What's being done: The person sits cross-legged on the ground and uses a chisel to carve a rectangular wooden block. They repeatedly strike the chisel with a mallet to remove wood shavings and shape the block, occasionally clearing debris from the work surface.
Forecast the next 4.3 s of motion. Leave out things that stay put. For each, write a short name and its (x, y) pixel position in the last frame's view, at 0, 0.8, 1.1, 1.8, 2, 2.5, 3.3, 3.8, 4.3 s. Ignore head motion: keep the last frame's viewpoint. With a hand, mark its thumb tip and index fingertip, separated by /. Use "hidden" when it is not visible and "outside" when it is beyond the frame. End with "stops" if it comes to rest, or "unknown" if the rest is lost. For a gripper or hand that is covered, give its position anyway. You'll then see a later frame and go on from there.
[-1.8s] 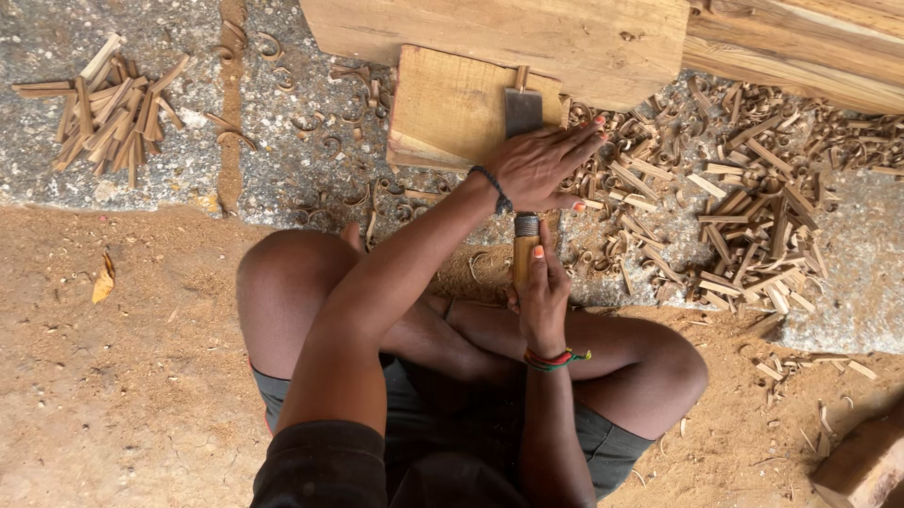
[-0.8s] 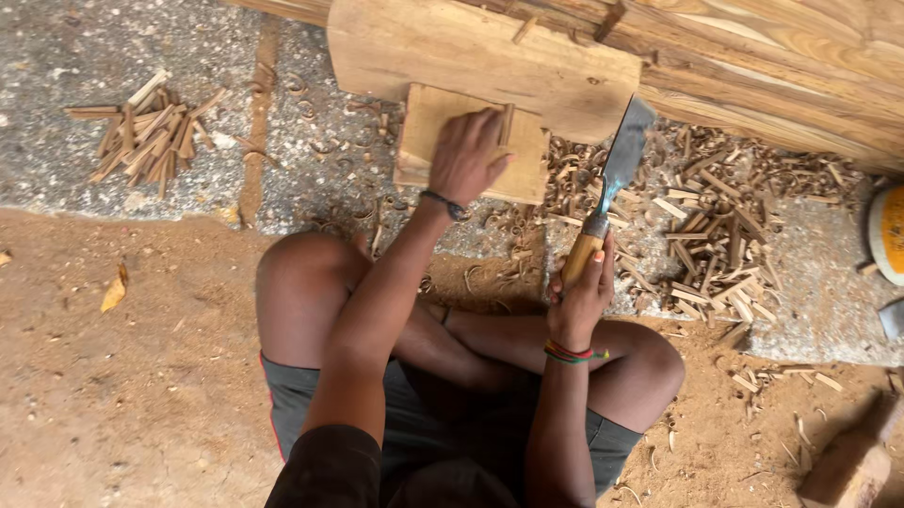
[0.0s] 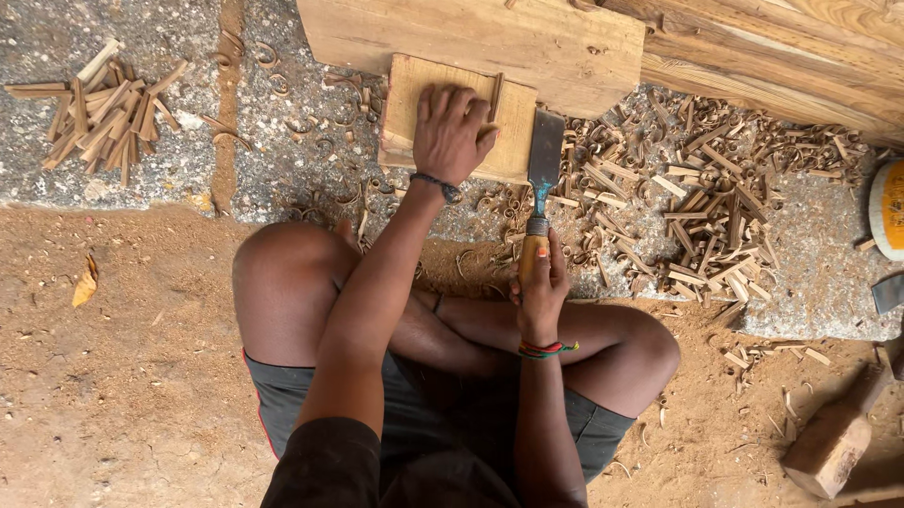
wide chisel with wooden handle: (541, 198) (537, 196) (536, 194) (536, 206) (515, 215) (516, 214) (512, 212) (512, 199) (514, 192)
left hand: (496, 128)/(478, 106) (496, 133)/(500, 115) (500, 136)/(500, 113) (542, 139)/(524, 76) (576, 226)/(582, 191) (576, 224)/(545, 216) (577, 218)/(537, 209) (572, 214)/(565, 197) (576, 204)/(550, 194)
right hand: (543, 249)/(552, 226) (538, 244)/(549, 224) (538, 241)/(545, 222) (538, 257)/(551, 235) (519, 268)/(533, 243) (519, 265)/(531, 241) (513, 260)/(525, 239) (511, 245)/(521, 227) (511, 237)/(523, 215)

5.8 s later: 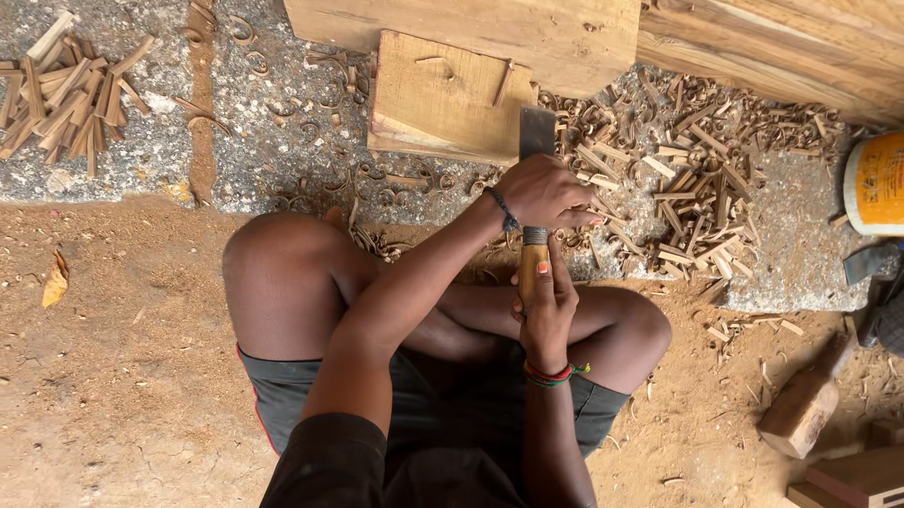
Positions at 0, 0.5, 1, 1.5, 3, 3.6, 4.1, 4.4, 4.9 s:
wide chisel with wooden handle: (535, 207) (544, 211) (542, 212) (530, 209) (509, 202) (513, 183) (515, 157) (557, 176) (572, 187)
left hand: (596, 221)/(566, 210) (549, 160)/(544, 146) (493, 120)/(473, 88) (552, 176)/(552, 120) (544, 185)/(567, 151) (533, 160)/(582, 129) (554, 147)/(576, 106) (503, 143)/(515, 108) (494, 133)/(490, 97)
right hand: (545, 262)/(549, 234) (547, 263)/(555, 242) (546, 264)/(554, 241) (541, 263)/(544, 241) (531, 247)/(524, 228) (533, 225)/(528, 204) (528, 201)/(526, 179) (557, 225)/(555, 201) (567, 239)/(574, 215)

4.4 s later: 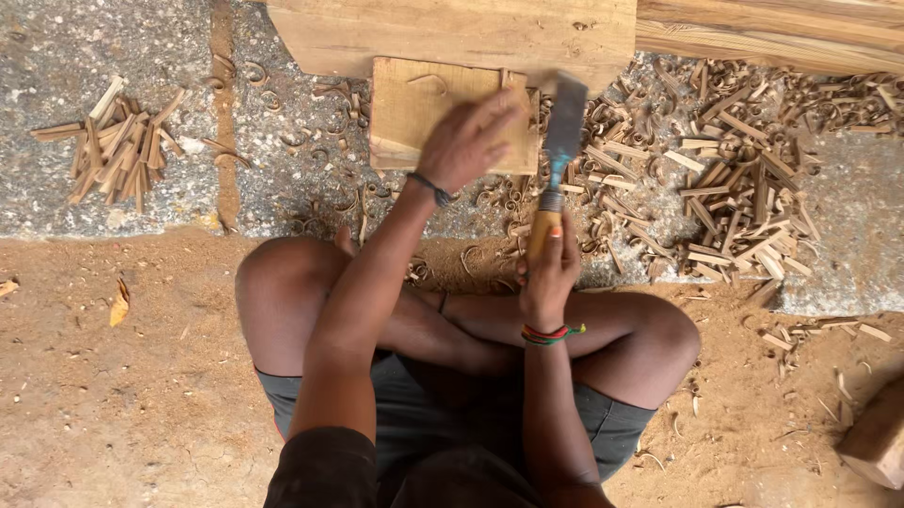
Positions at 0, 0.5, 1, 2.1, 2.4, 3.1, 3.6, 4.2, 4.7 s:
wide chisel with wooden handle: (555, 175) (572, 185) (564, 180) (518, 202) (517, 201) (521, 196) (520, 186) (520, 174) (558, 226)
small thin wooden peg: (503, 82) (495, 85) (488, 82) (505, 78) (505, 78) (505, 78) (505, 78) (495, 96) (486, 112)
left hand: (506, 144)/(513, 107) (494, 134)/(487, 98) (491, 116)/(473, 97) (576, 205)/(541, 198) (571, 197)/(553, 192) (573, 191)/(554, 183) (570, 188)/(555, 176) (567, 176)/(573, 154) (487, 154)/(477, 108)
right hand: (556, 227)/(557, 201) (568, 241)/(580, 215) (560, 240)/(575, 214) (525, 262)/(536, 238) (523, 262)/(532, 234) (519, 253)/(531, 225) (517, 244)/(530, 220) (529, 238)/(534, 206) (554, 282)/(565, 256)

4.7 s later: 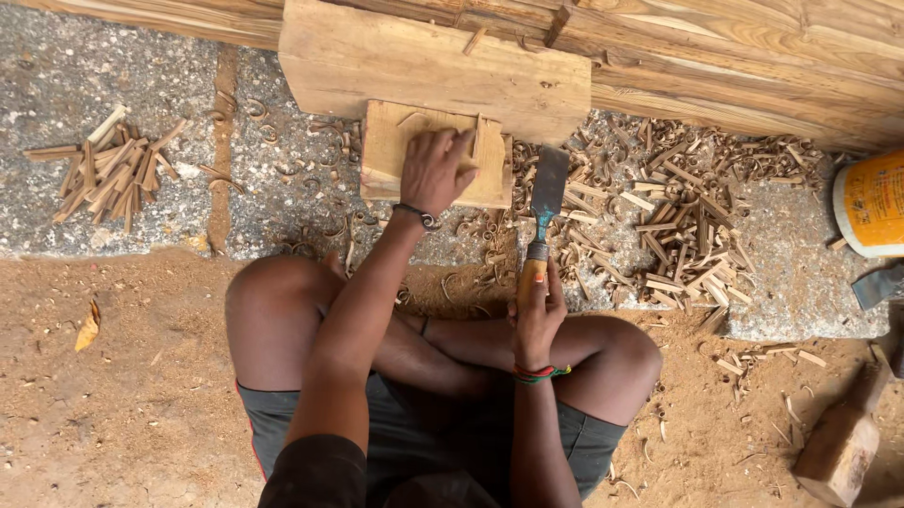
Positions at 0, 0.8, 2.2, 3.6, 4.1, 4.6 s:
wide chisel with wooden handle: (541, 227) (508, 224) (496, 229) (495, 227) (490, 210) (499, 210)
left hand: (476, 171)/(467, 131) (519, 183)/(510, 136) (538, 232)/(511, 228) (537, 227)/(510, 224) (532, 203)/(505, 203) (544, 206)/(525, 201)
right hand: (540, 274)/(548, 255) (522, 271)/(524, 250) (518, 273)/(514, 255) (517, 271)/(510, 253) (503, 250)/(503, 233) (516, 256)/(512, 235)

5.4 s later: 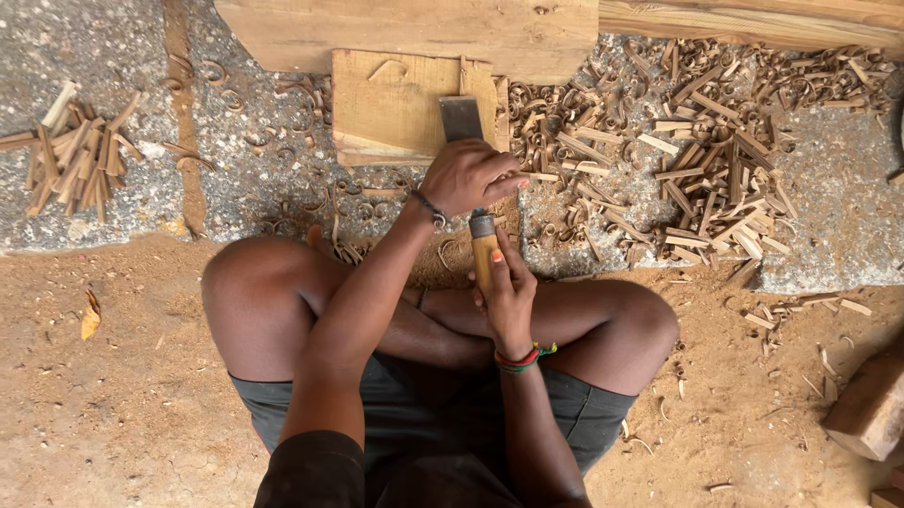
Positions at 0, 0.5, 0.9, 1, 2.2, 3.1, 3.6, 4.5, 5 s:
wide chisel with wooden handle: (475, 196) (550, 198) (520, 203) (519, 201) (498, 209) (499, 206) (495, 200) (492, 178) (495, 162)
left hand: (526, 179)/(511, 172) (470, 145)/(460, 96) (471, 139)/(456, 98) (477, 136)/(453, 80) (548, 202)/(521, 203) (546, 200)/(519, 200) (542, 192)/(520, 189) (541, 172)/(508, 169) (546, 160)/(510, 157)
right hand: (497, 252)/(496, 226) (554, 254)/(559, 230) (533, 258)/(536, 233) (531, 257)/(534, 232) (521, 260)/(520, 238) (521, 258)/(520, 236) (513, 250)/(514, 229) (502, 230)/(503, 207) (502, 213)/(507, 190)

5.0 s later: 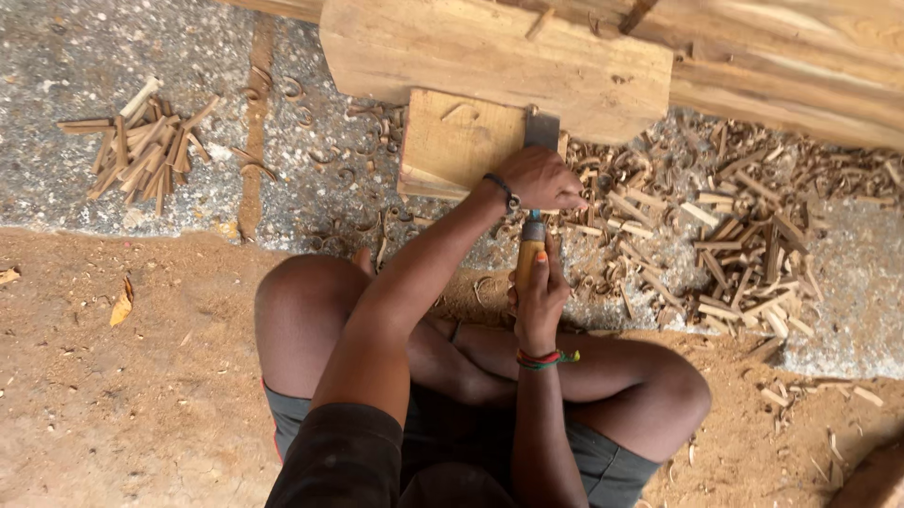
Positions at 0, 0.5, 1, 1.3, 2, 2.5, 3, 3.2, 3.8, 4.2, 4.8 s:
wide chisel with wooden handle: (537, 203) (556, 212) (559, 222) (561, 221) (568, 245) (546, 246) (544, 242) (544, 240) (540, 223) (543, 205) (584, 203)
left hand: (583, 207)/(548, 200) (570, 228)/(565, 215) (514, 174)/(512, 141) (509, 162)/(500, 142) (526, 159)/(510, 123) (597, 256)/(573, 241) (595, 251)/(561, 246) (593, 246)/(561, 239) (593, 227)/(559, 218) (596, 210)/(562, 200) (594, 222)/(599, 199)
right hand: (545, 253)/(547, 231) (561, 266)/(557, 243) (560, 274)/(563, 257) (564, 272)/(569, 255) (570, 301)/(578, 280) (566, 300)/(562, 279) (562, 294)/(558, 274) (559, 292)/(559, 273) (546, 273)/(547, 256) (546, 255)/(546, 236) (586, 262)/(584, 240)

